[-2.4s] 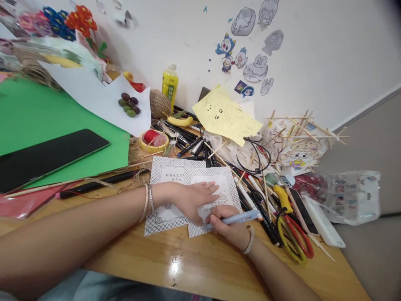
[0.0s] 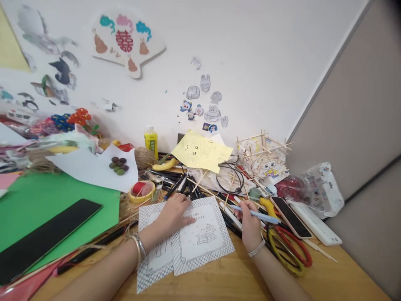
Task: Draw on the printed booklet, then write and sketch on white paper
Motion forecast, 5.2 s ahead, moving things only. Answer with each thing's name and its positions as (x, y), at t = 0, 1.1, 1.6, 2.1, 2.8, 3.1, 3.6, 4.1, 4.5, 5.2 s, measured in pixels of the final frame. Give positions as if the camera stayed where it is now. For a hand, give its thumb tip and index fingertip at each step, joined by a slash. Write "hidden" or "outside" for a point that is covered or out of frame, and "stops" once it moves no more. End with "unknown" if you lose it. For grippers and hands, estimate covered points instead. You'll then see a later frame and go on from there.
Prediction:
light blue pen: (256, 214) (244, 223) (239, 221) (247, 233) (237, 235) (229, 236) (223, 235) stops
white sheet with pavilion sketch and crosshatched border: (200, 232) (202, 240) (200, 226) (200, 223) (206, 218) (207, 225) stops
left hand: (194, 218)/(191, 206) (193, 207)/(193, 202) (188, 194)/(187, 196) (204, 232)/(205, 222) (204, 250)/(212, 227) (198, 253)/(212, 250) (198, 267)/(220, 239) (198, 268)/(219, 236) unknown
right hand: (241, 200)/(240, 212) (229, 206)/(224, 207) (225, 206)/(223, 203) (223, 220)/(218, 229) (211, 235)/(214, 238) (208, 243)/(211, 240) (201, 240)/(212, 252) (201, 244)/(217, 256) (202, 245)/(218, 256) (204, 246)/(219, 252)

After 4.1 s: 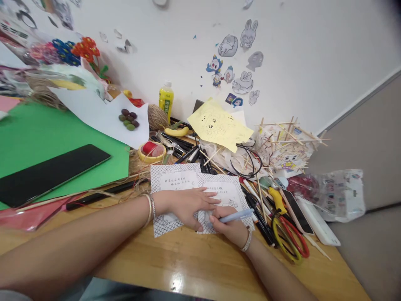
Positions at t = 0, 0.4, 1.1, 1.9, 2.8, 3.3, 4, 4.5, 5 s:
light blue pen: (232, 217) (231, 216) (231, 214) (229, 218) (229, 214) (228, 219) (228, 217) (226, 219) (254, 202)
right hand: (208, 215)/(221, 229) (209, 216)/(223, 229) (210, 217)/(224, 226) (206, 218)/(218, 229) (206, 218)/(218, 228) (204, 219)/(218, 230) (204, 219)/(220, 229) (202, 222)/(218, 231) (235, 191)/(236, 205)

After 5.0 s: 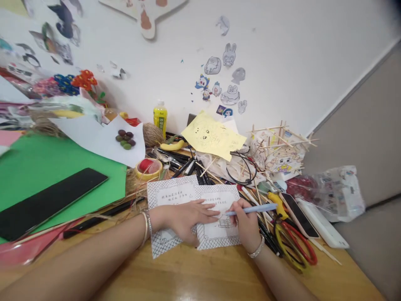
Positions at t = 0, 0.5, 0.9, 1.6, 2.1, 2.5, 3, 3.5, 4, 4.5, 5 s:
light blue pen: (252, 210) (262, 204) (261, 204) (257, 205) (258, 205) (261, 211) (265, 203) (267, 204) (272, 204) (267, 199) (257, 204)
white sheet with pavilion sketch and crosshatched border: (218, 215) (218, 215) (218, 215) (218, 215) (222, 218) (225, 221) (231, 211) (228, 200) (229, 197) (221, 211) (212, 208)
left hand: (197, 250)/(222, 221) (197, 248)/(223, 219) (196, 245)/(217, 208) (194, 236)/(211, 200) (193, 194)/(204, 186) (194, 195)/(207, 196) (200, 185)/(210, 186) (195, 180)/(204, 175) (197, 182)/(202, 171) (209, 193)/(205, 168) (187, 159)/(203, 169)
right hand: (232, 201)/(235, 215) (246, 192)/(246, 206) (245, 193)/(245, 206) (240, 194)/(241, 206) (242, 192)/(240, 203) (240, 193)/(239, 198) (253, 186)/(247, 187) (250, 189)/(251, 186) (255, 192)/(256, 186) (249, 191)/(247, 186) (237, 210)/(233, 196)

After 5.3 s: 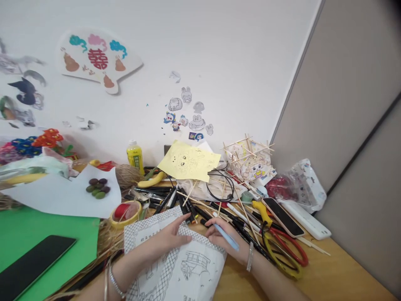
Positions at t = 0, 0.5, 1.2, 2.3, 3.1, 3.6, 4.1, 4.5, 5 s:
light blue pen: (225, 236) (224, 248) (228, 234) (224, 241) (222, 241) (223, 241) (225, 237) (223, 242) (222, 241)
white sheet with pavilion sketch and crosshatched border: (191, 272) (181, 273) outside outside stops
left hand: (193, 236)/(194, 214) (179, 235)/(182, 232) (196, 252)/(190, 252) (199, 257)/(195, 251) (199, 255)/(195, 251) (199, 255)/(195, 251) (200, 254)/(194, 251) (196, 257)/(195, 252) (196, 258)/(195, 252)
right hand: (206, 240)/(207, 228) (211, 254)/(203, 239) (206, 233)/(208, 244) (207, 242)/(218, 251) (206, 242)/(216, 251) (207, 244)/(216, 251) (208, 240)/(216, 251) (204, 245)/(215, 254) (204, 245)/(215, 253)

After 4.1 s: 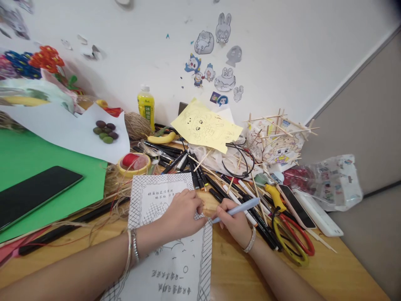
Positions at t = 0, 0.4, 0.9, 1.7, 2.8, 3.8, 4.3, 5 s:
light blue pen: (236, 210) (232, 214) (231, 213) (231, 215) (230, 215) (232, 220) (231, 218) (232, 217)
right hand: (216, 208)/(224, 220) (211, 212)/(222, 223) (211, 212)/(222, 222) (209, 213)/(221, 225) (211, 217)/(224, 224) (211, 217)/(222, 228) stops

